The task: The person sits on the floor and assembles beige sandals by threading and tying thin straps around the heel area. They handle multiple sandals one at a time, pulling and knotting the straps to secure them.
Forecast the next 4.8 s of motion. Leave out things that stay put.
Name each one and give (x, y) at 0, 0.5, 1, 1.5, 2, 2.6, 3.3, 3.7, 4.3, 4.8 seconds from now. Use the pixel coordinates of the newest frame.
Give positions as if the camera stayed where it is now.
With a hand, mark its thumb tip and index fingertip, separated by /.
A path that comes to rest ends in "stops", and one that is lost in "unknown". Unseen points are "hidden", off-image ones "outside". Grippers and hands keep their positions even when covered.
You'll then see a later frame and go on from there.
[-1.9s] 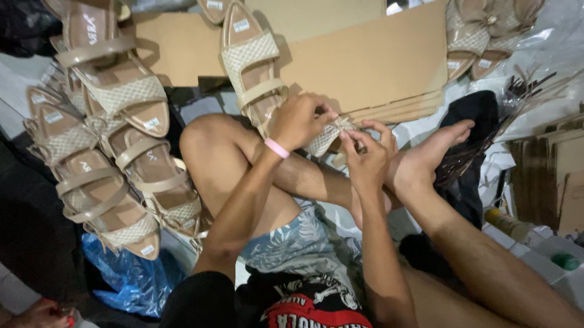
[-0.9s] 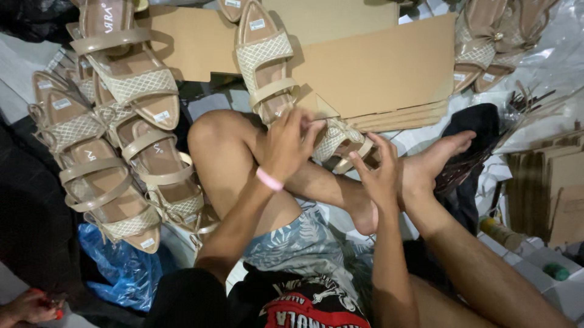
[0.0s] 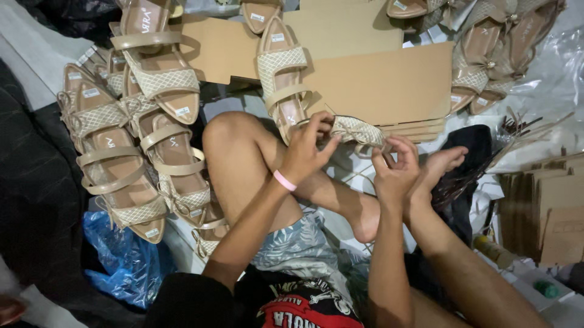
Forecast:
beige woven sandal: (354, 138) (359, 145) (363, 143) (366, 144) stops
left hand: (339, 136)/(330, 116) (348, 142)/(349, 136) (351, 145)/(351, 136) (353, 145)/(354, 137) (355, 132)/(354, 124) (350, 140)/(350, 134) (350, 133)/(351, 121) (358, 130)/(354, 129) (352, 130)/(348, 129) (349, 128)/(350, 129)
right hand: (375, 150)/(388, 140) (383, 159)/(390, 151) (382, 147)/(388, 141) (376, 146)/(382, 140) (372, 146)/(379, 139) (369, 144)/(375, 138) (370, 143)/(376, 137) (369, 142)/(374, 141) (367, 146)/(373, 146) (360, 145)/(370, 145)

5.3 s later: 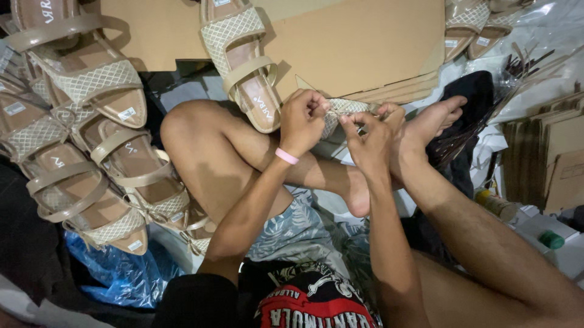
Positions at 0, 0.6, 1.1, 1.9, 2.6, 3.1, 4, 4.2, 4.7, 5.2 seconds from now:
beige woven sandal: (345, 116) (343, 121) (342, 122) (340, 127) (340, 131) (341, 144) (279, 242) (270, 246) (264, 235) (269, 220)
left hand: (324, 105)/(322, 105) (325, 108)/(321, 107) (321, 109)/(319, 100) (318, 132)/(313, 128) (319, 138)/(314, 129) (327, 165)/(312, 131) (218, 309)/(213, 301) outside (198, 318)/(186, 326) (203, 302)/(191, 307)
right hand: (340, 122)/(350, 121) (365, 117)/(368, 109) (371, 115)/(368, 110) (367, 121)/(367, 111) (369, 121)/(370, 111) (382, 154)/(379, 140) (325, 270)/(328, 254) (317, 262)/(318, 245) (308, 252)/(308, 232) (316, 238)/(319, 216)

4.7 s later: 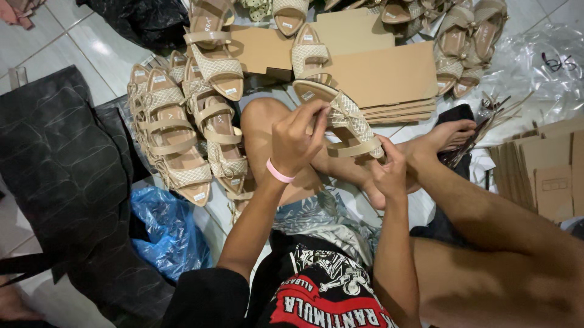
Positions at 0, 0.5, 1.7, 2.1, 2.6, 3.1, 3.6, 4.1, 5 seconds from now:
beige woven sandal: (343, 118) (344, 114) (304, 91) (286, 136) (312, 124) (309, 117) (243, 110) (195, 107) (195, 107)
beige woven sandal: (310, 57) (310, 57) (310, 57) (310, 57) (310, 57) (310, 57) (310, 57) (310, 57) (346, 63)
left hand: (324, 111)/(323, 103) (328, 102)/(327, 95) (292, 130)/(282, 111) (288, 170)/(278, 161) (290, 204)/(286, 202) (300, 207)/(295, 205) (279, 188)/(273, 186) (310, 101)/(294, 91) (353, 70)/(325, 40)
right hand: (364, 154)/(366, 135) (368, 150)/(372, 131) (303, 135)/(300, 129) (304, 163)/(301, 163) (318, 150)/(315, 154) (321, 146)/(317, 149) (253, 136)/(247, 136) (355, 117)/(352, 111) (479, 97)/(491, 97)

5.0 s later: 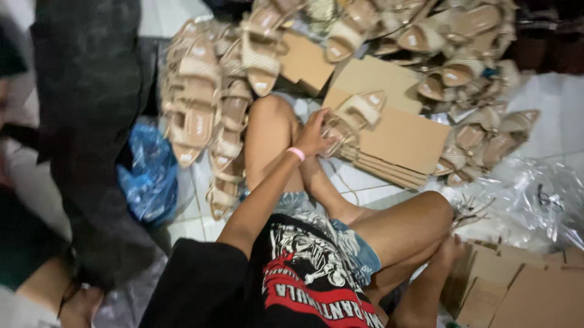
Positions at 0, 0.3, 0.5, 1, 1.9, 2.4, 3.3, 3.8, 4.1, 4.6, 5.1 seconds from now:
beige woven sandal: (351, 120) (352, 122) (352, 126) (347, 131) (332, 136) (332, 136) (332, 136) (356, 131) (370, 140) (356, 143) (356, 143)
thin beige strap: hidden hidden hidden (458, 249) (478, 222) (454, 206) (441, 210) (405, 186) (441, 177) (397, 166) (348, 162)
left hand: (345, 135)/(333, 98) (338, 133)/(332, 104) (342, 138)/(340, 112) (344, 170)/(348, 162) (349, 223)/(353, 221) (314, 214)/(325, 212) (367, 193)/(373, 173) (343, 138)/(353, 124) (372, 129)/(388, 125) (346, 150)/(348, 146) (346, 171)/(351, 166)
right hand: (446, 214)/(458, 218) (447, 213)/(454, 214) (460, 218)/(462, 215) (469, 231)/(476, 230) (484, 223)/(492, 219) (455, 211)/(459, 205) (460, 204)/(471, 197) (413, 178)/(421, 171) (448, 174)/(451, 167) (414, 167)/(415, 162) (357, 151)/(356, 146)

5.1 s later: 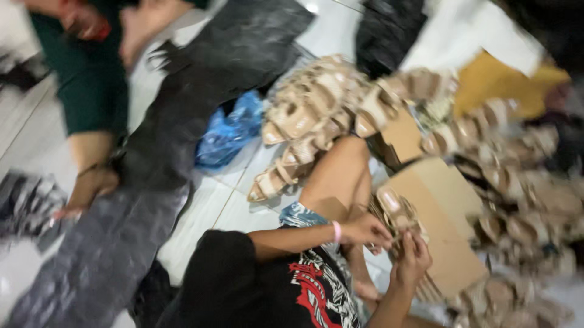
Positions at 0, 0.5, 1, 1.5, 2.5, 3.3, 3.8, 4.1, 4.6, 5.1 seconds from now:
thin beige strap: (396, 239) (408, 265) (399, 260) (402, 262) (426, 260) (433, 263) (459, 260) (468, 259) (481, 249) (467, 249)
left hand: (394, 244)/(398, 243) (384, 261)/(385, 258) (381, 260)/(381, 260) (393, 267)/(394, 267) (383, 271)/(383, 270) (377, 274)/(376, 275) (424, 247)/(435, 233) (481, 254)/(481, 250) (515, 233)/(508, 231) (547, 220)/(551, 224)
right hand: (409, 235)/(410, 230) (464, 240)/(464, 243) (545, 245)/(543, 242) (399, 275)/(389, 264) (462, 246)/(458, 242) (501, 244)/(497, 241) (476, 248)/(468, 248) (465, 255)/(461, 252) (458, 262)/(451, 256) (381, 282)/(383, 276)

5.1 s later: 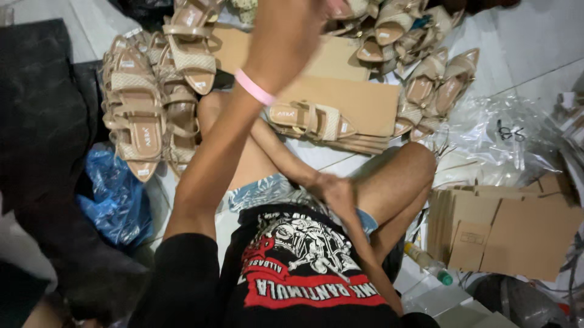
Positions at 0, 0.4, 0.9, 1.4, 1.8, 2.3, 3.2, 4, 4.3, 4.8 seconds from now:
beige woven sandal: (311, 120) (311, 120) (311, 120) (311, 120) (311, 120) (315, 123) (289, 168) (290, 164) stops
thin beige strap: (330, 100) (370, 129) (345, 116) (324, 104) (354, 154) (392, 162) (344, 167) (337, 157) stops
left hand: (328, 30)/(332, 29) (371, 117)/(372, 106) (350, 70)/(350, 66) (332, 29)/(328, 25) (333, 100)/(331, 106) (333, 115)/(329, 110) (306, 180)/(311, 178) (309, 179)/(313, 173) stops
right hand: (320, 177)/(318, 172) (346, 125)/(353, 122) (336, 152)/(313, 149) (313, 183)/(300, 181) (365, 176)/(355, 161) (371, 175)/(368, 164) (327, 172)/(329, 168) (320, 172)/(323, 167) stops

